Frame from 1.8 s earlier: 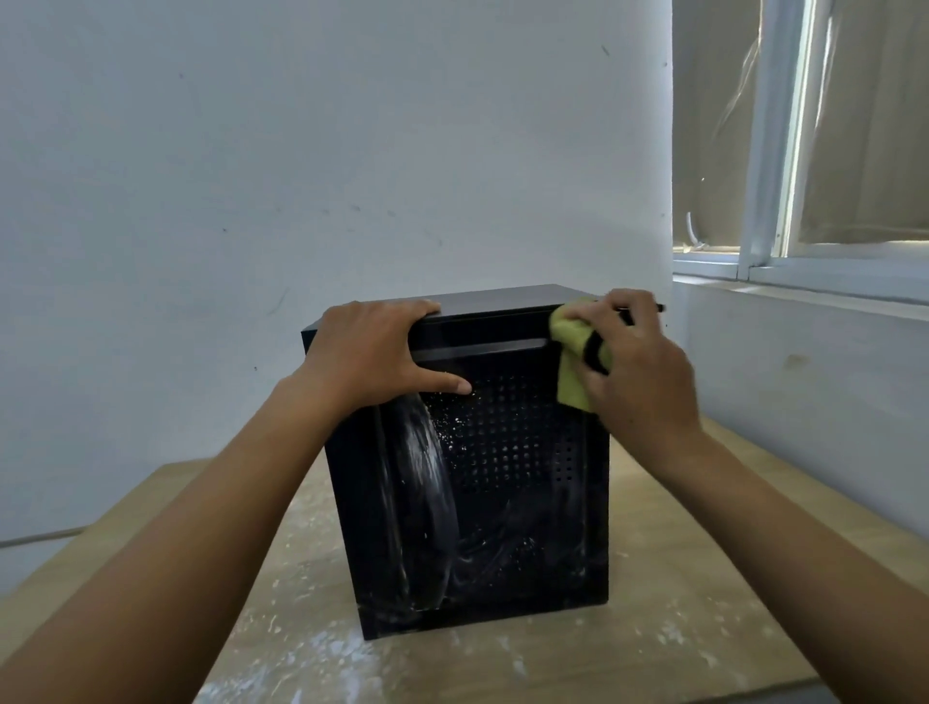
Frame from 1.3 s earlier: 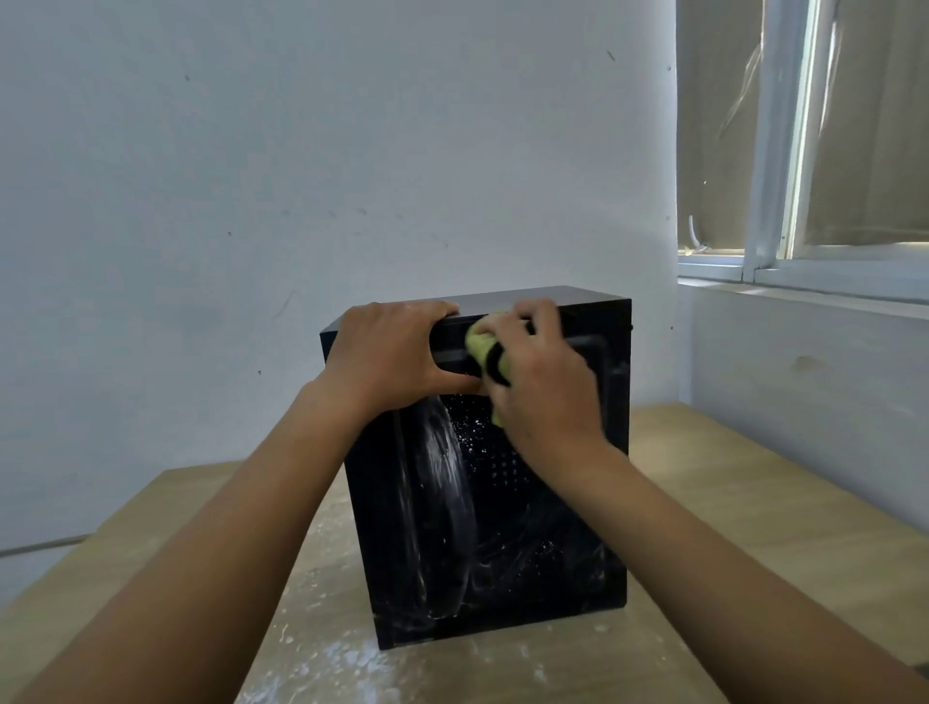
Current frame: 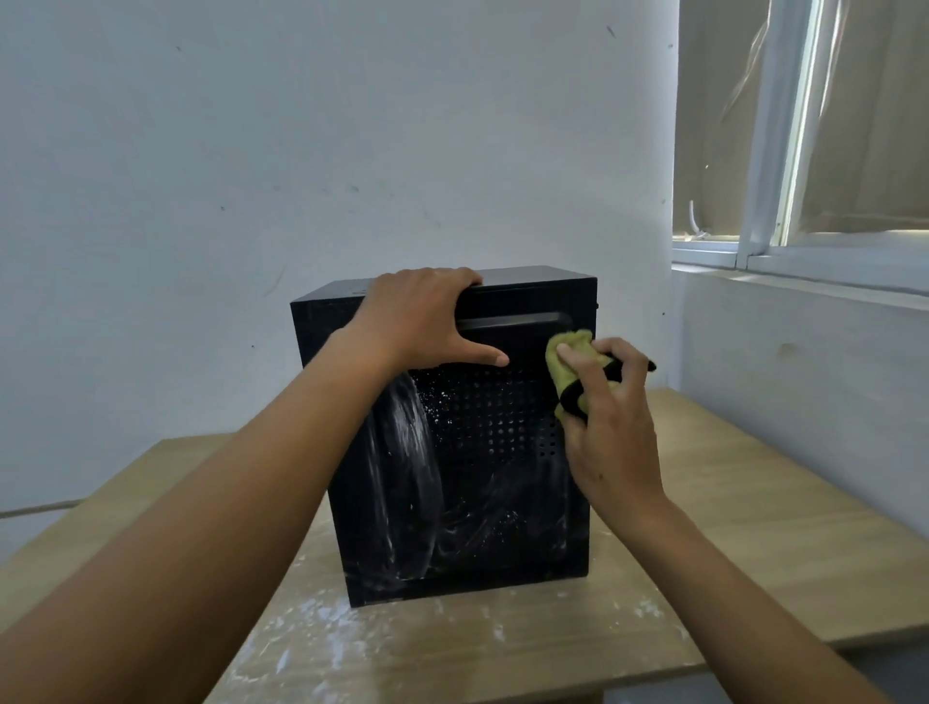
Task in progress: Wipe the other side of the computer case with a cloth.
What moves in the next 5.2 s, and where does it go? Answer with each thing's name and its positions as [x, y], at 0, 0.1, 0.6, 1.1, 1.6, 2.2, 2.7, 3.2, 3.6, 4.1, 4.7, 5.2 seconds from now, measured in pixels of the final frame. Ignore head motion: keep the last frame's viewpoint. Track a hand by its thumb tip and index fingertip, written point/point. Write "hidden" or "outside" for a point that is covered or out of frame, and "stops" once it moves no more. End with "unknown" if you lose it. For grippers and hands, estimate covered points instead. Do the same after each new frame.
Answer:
yellow-green cloth with black trim: [573, 372] [580, 396] [582, 321] [587, 431] [575, 288] [586, 412] [588, 368] [580, 387] [580, 454] [531, 310] [404, 323] [513, 318]
left hand: [510, 360]/[479, 274] [529, 359]/[497, 274] [537, 357]/[498, 272] [537, 355]/[502, 268] [535, 354]/[501, 268] [534, 352]/[501, 267] [530, 351]/[499, 267] [528, 351]/[498, 269] [526, 351]/[498, 265] [414, 361]/[387, 285] [417, 367]/[387, 291] [398, 361]/[375, 284]
right hand: [563, 408]/[559, 353] [573, 426]/[566, 376] [573, 344]/[577, 295] [575, 465]/[578, 415] [566, 302]/[568, 255] [570, 446]/[577, 395] [569, 370]/[578, 338] [563, 383]/[577, 348] [563, 463]/[571, 420] [513, 328]/[522, 281] [405, 361]/[394, 307] [500, 352]/[495, 298]

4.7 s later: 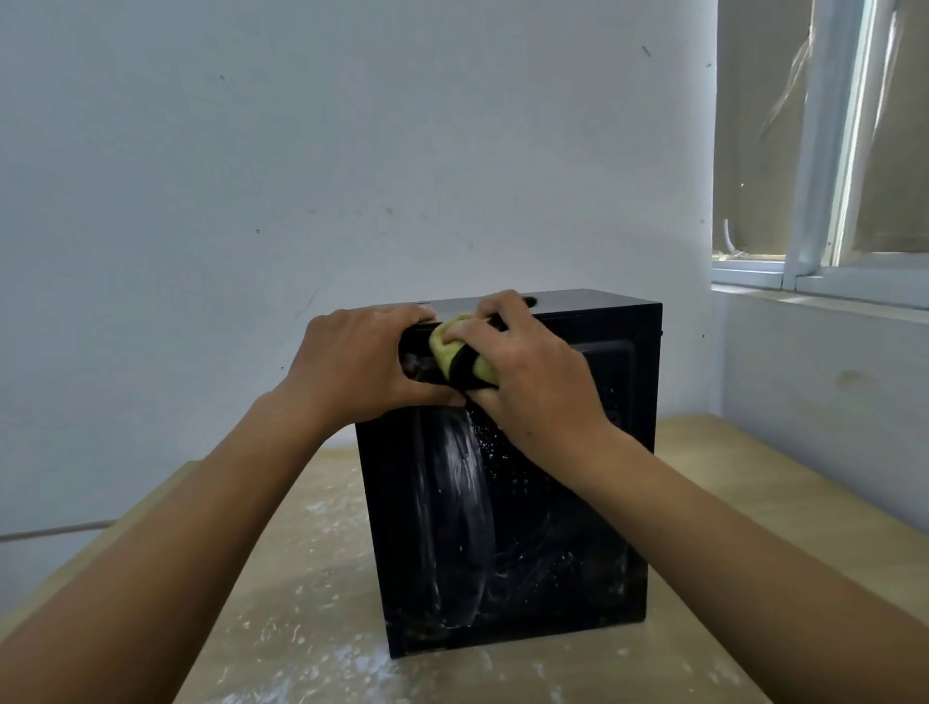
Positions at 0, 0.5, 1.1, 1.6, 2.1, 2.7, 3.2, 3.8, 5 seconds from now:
yellow-green cloth with black trim: [462, 353] [578, 347] [456, 358] [614, 346] [426, 361] [396, 364] [356, 414] [352, 380] [404, 477]
left hand: [478, 401]/[439, 318] [456, 394]/[427, 310] [451, 395]/[424, 309] [451, 397]/[424, 306] [457, 423]/[365, 350] [454, 449]/[383, 378] [458, 478]/[391, 422] [456, 481]/[387, 420] [444, 478]/[399, 423]
right hand: [461, 393]/[452, 336] [562, 384]/[559, 326] [450, 401]/[446, 342] [600, 375]/[602, 324] [434, 401]/[422, 353] [412, 396]/[392, 344] [399, 432]/[370, 414] [385, 394]/[357, 370] [429, 473]/[423, 467]

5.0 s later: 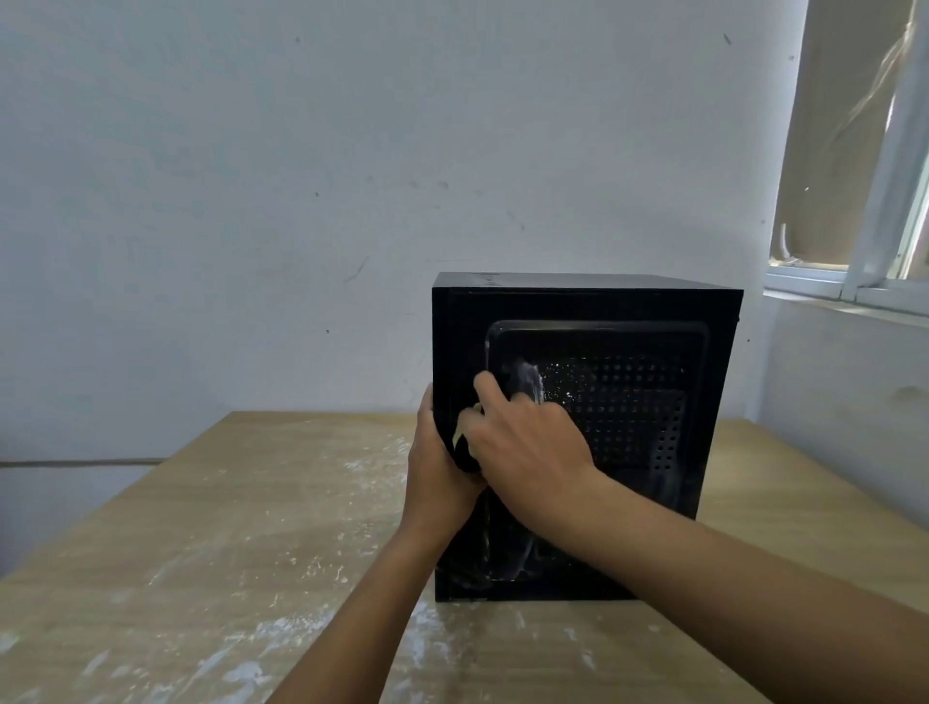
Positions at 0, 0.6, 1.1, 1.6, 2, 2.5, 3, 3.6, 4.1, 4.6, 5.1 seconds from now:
yellow-green cloth with black trim: [466, 434] [467, 340] [469, 427] [479, 367] [472, 420] [452, 395] [457, 369] [475, 433] [562, 310] [504, 450] [554, 319]
left hand: [499, 441]/[462, 384] [525, 448]/[447, 377] [508, 442]/[464, 386] [523, 447]/[461, 382] [512, 454]/[468, 397] [521, 470]/[461, 406] [519, 494]/[456, 431] [508, 484]/[470, 425] [503, 287]/[474, 255] [507, 290]/[485, 284] [505, 290]/[478, 284]
right hand: [491, 432]/[484, 427] [506, 334]/[501, 338] [490, 452]/[489, 430] [471, 406]/[495, 357] [471, 454]/[485, 409] [463, 423]/[464, 379] [469, 399]/[460, 359] [476, 455]/[469, 413] [541, 332]/[555, 279] [504, 487]/[496, 437] [538, 350]/[547, 292]

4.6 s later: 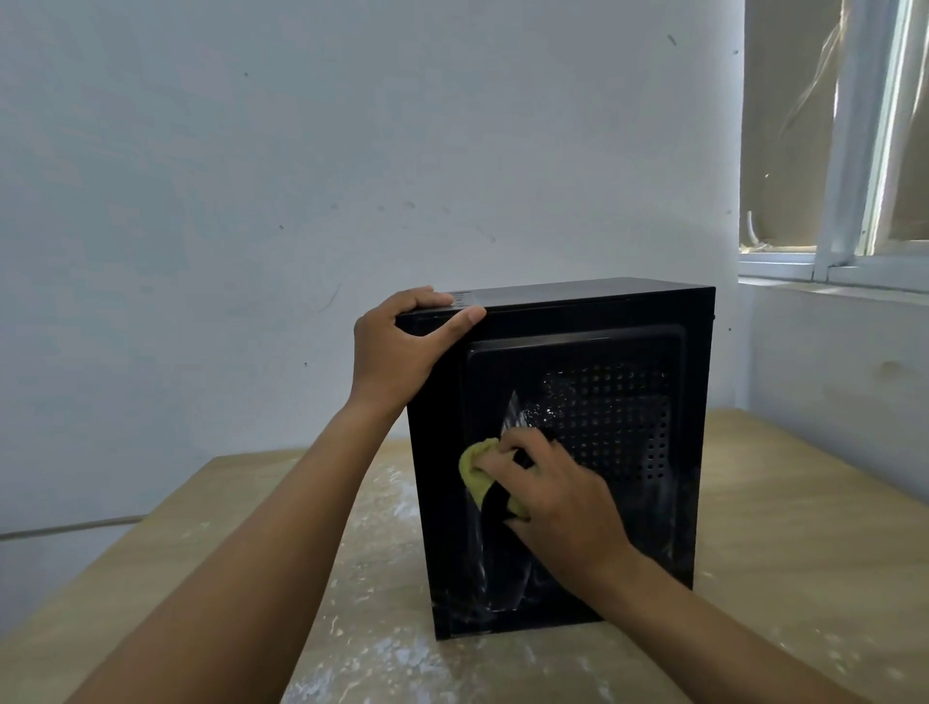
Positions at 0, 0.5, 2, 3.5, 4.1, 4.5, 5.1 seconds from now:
yellow-green cloth with black trim: [492, 478] [528, 336] [529, 392] [582, 375] [561, 472] [634, 343] [580, 471]
right hand: [497, 516]/[482, 465] [515, 370]/[518, 309] [518, 415]/[522, 369] [574, 415]/[576, 357] [558, 499]/[553, 453] [617, 376]/[628, 318] [584, 507]/[573, 452]

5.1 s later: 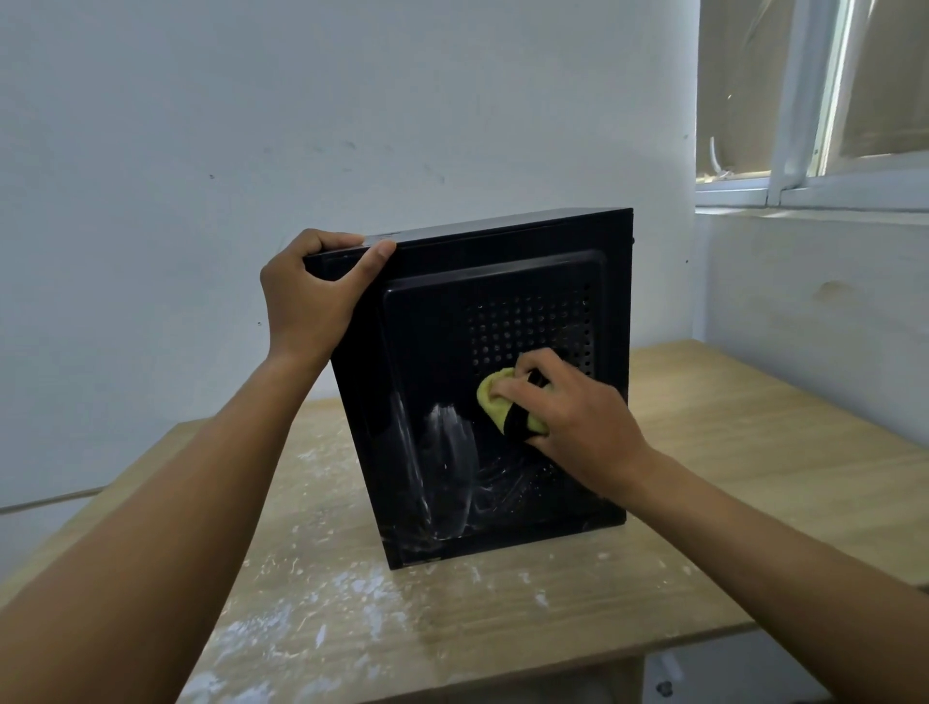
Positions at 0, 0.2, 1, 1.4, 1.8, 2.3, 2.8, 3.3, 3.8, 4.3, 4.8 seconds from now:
yellow-green cloth with black trim: [509, 404] [557, 336] [552, 365] [584, 286] [556, 402] [601, 271] [577, 378] [622, 277] [621, 407] [596, 327] [588, 434]
left hand: [385, 238]/[364, 244] [385, 239]/[363, 245] [385, 242]/[360, 247] [385, 240]/[360, 246] [385, 241]/[360, 247] [383, 243]/[359, 244] [504, 279]/[443, 235] [542, 289]/[473, 225] stops
right hand: [516, 437]/[500, 386] [555, 374]/[549, 318] [558, 405]/[542, 351] [567, 319]/[572, 258] [557, 438]/[549, 387] [583, 295]/[593, 237] [566, 413]/[569, 357] [608, 300]/[615, 247] [614, 447]/[613, 392] [584, 363]/[589, 307] [588, 462]/[578, 418]

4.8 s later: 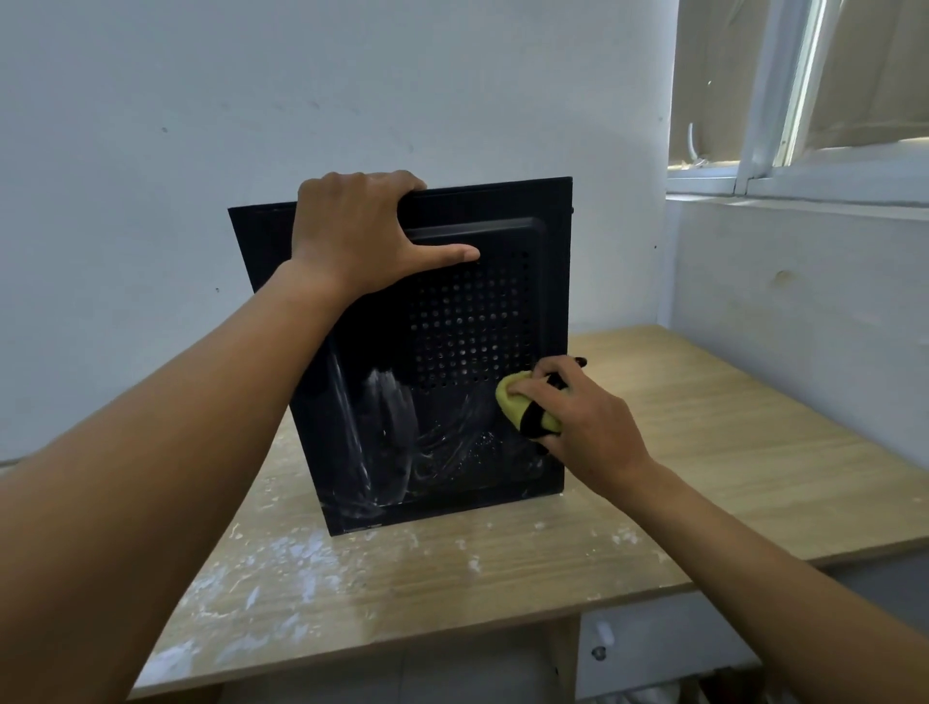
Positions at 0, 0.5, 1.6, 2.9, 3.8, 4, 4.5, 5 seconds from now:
yellow-green cloth with black trim: [527, 405] [562, 257] [563, 406] [558, 444] [556, 265] [555, 296] [550, 470] [550, 465]
right hand: [527, 433]/[518, 389] [547, 258]/[556, 214] [555, 438]/[551, 384] [550, 488]/[548, 434] [549, 287]/[554, 234] [544, 320]/[553, 270] [547, 496]/[546, 453] [540, 484]/[544, 444]

